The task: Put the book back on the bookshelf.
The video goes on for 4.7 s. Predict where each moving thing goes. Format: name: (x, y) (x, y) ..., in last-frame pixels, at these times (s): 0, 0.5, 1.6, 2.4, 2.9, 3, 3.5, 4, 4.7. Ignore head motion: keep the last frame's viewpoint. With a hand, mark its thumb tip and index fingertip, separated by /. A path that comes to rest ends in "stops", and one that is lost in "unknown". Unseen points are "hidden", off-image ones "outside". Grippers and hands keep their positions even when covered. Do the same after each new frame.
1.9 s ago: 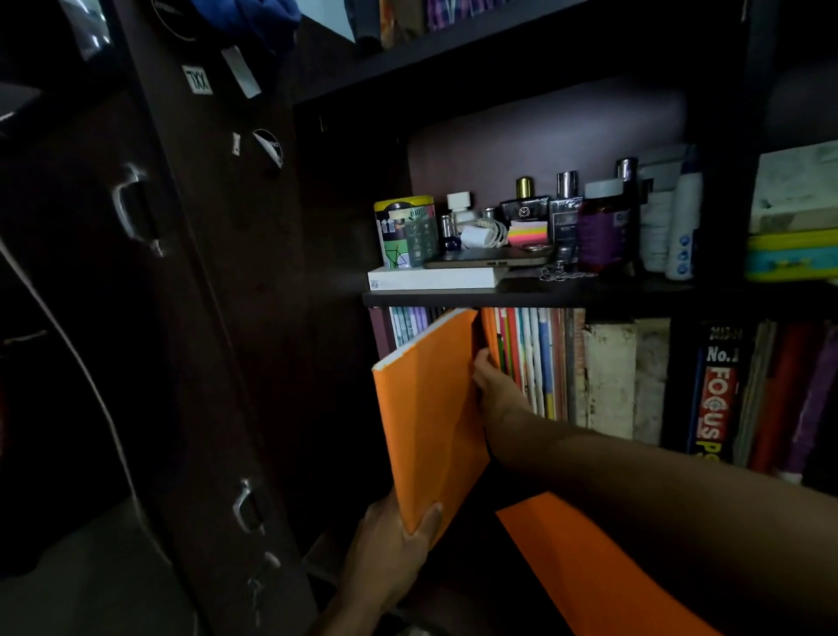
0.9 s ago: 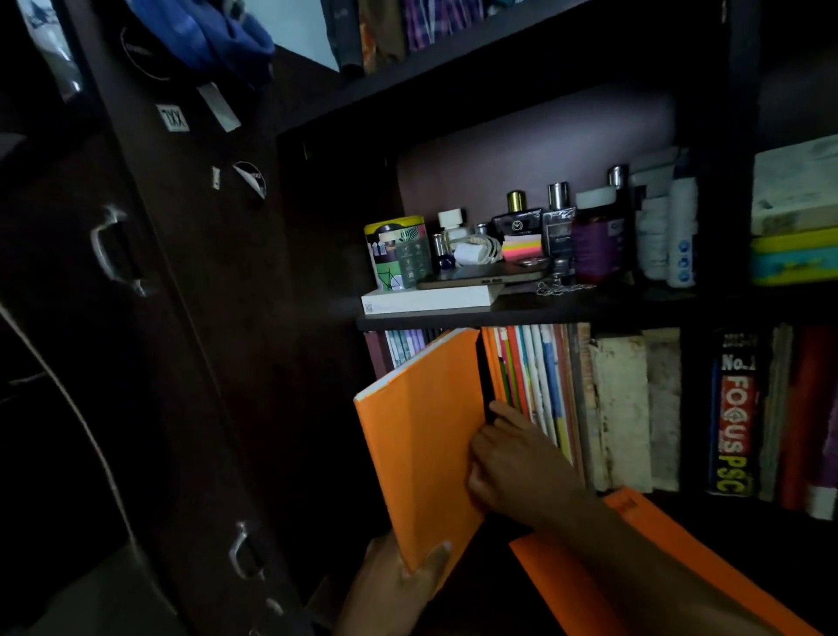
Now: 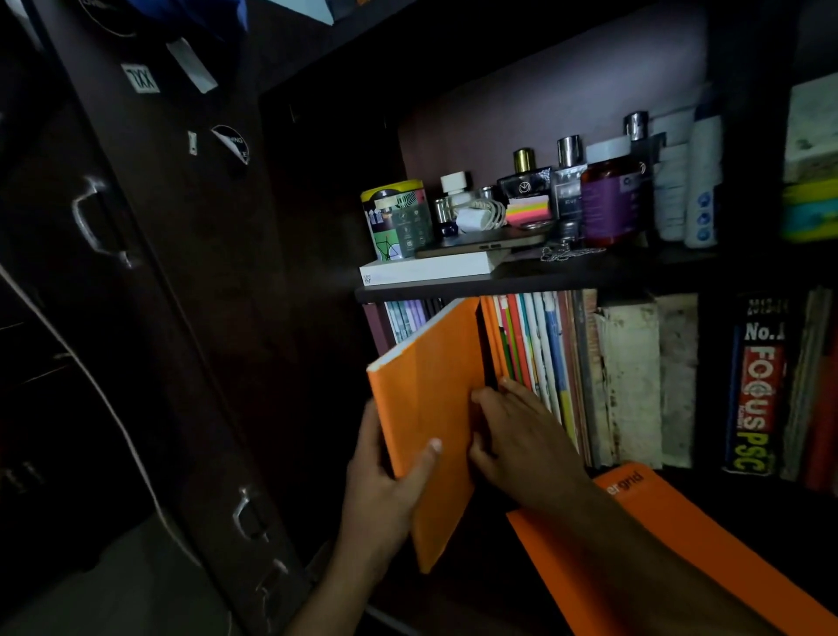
plain orange notebook: (432, 420) (446, 414) (442, 412) (480, 358) stops
orange Papergrid notebook with black spine: (674, 564) (674, 564) (674, 564) (674, 564) (674, 564) (674, 564) (674, 564) (674, 564) outside
left hand: (444, 432)/(400, 386) (438, 384)/(420, 361) (469, 473)/(456, 453) (480, 401)/(470, 356) (524, 404)/(510, 406) (523, 428)/(503, 381) (532, 427)/(477, 365) (557, 441)/(476, 366) (558, 449)/(480, 367)
right hand: (472, 442)/(470, 408) (488, 428)/(478, 417) (478, 432)/(480, 426) (491, 411)/(480, 389) (495, 408)/(479, 357) (501, 389)/(485, 349) (514, 404)/(502, 339) (527, 452)/(519, 367) (651, 507)/(679, 475)

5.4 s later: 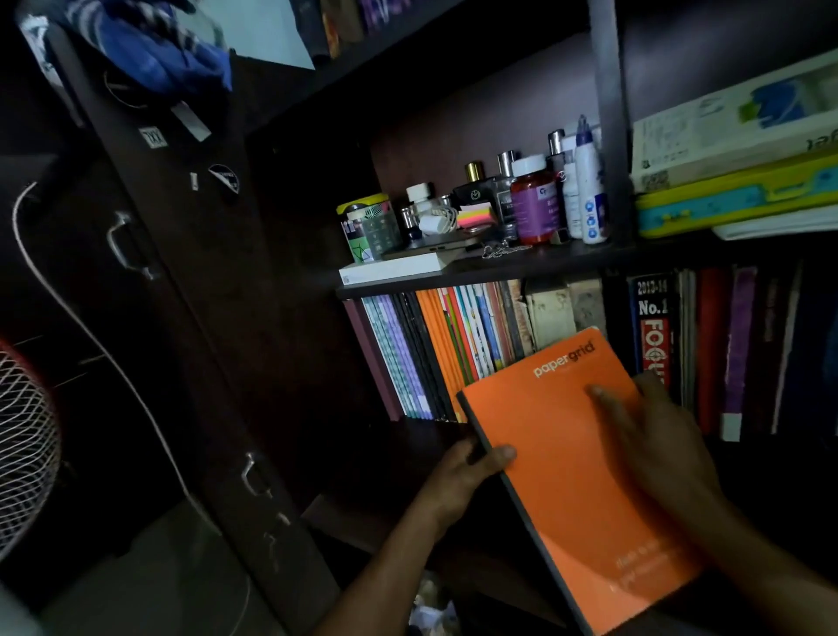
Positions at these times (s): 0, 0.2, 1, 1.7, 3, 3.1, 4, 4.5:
orange Papergrid notebook with black spine: (583, 479) (568, 462) (435, 388) (353, 390) (375, 390) (373, 388) (393, 377) (394, 354)
left hand: (514, 452)/(511, 437) (513, 448)/(513, 443) (441, 437)/(433, 419) (382, 437)/(370, 427) (398, 437)/(382, 424) (397, 436)/(380, 426) (419, 423)/(411, 401) (428, 393)/(401, 361)
right hand: (598, 386)/(615, 396) (601, 387)/(609, 387) (553, 444)/(548, 392) (482, 448)/(472, 423) (457, 388)/(438, 349) (460, 382)/(442, 348) (444, 402)/(441, 368) (438, 414)/(428, 375)

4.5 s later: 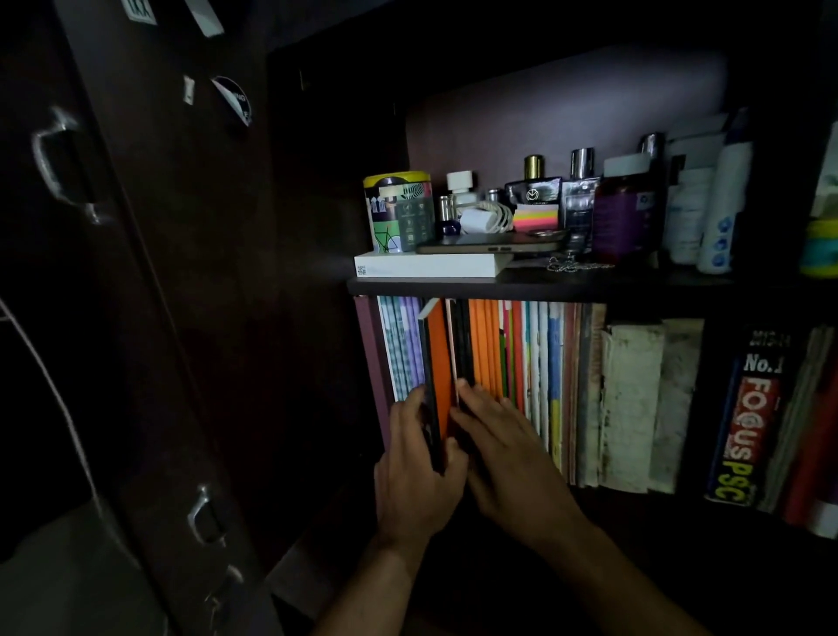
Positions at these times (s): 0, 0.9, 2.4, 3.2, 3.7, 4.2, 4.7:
orange Papergrid notebook with black spine: (436, 380) (439, 360) (427, 349) (431, 368) stops
left hand: (457, 431)/(425, 384) (451, 414)/(427, 364) (463, 406)/(436, 356) (461, 408)/(406, 361) (506, 434)/(425, 362) (579, 451)/(536, 367) (653, 481)/(649, 391)
right hand: (461, 456)/(452, 405) (450, 473)/(451, 400) (478, 447)/(459, 389) (460, 425)/(429, 363) (484, 425)/(453, 356) (559, 431)/(527, 360) (695, 503)/(691, 392)

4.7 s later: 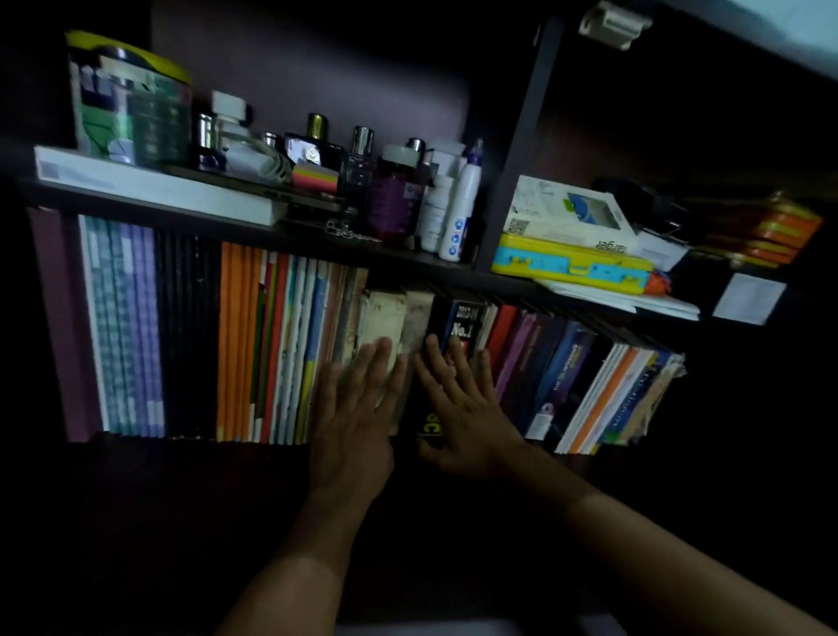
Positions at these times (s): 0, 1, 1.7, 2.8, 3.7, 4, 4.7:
left hand: (389, 426)/(396, 350) (507, 462)/(536, 396) (594, 443)/(616, 398) (570, 405)/(579, 384) (433, 378)/(384, 350) (297, 361)/(210, 352) (180, 405)/(64, 358)
right hand: (415, 437)/(421, 352) (510, 446)/(547, 386) (600, 420)/(637, 406) (643, 396)/(677, 381) (451, 414)/(431, 364) (376, 407)/(320, 334) (239, 401)/(196, 316)

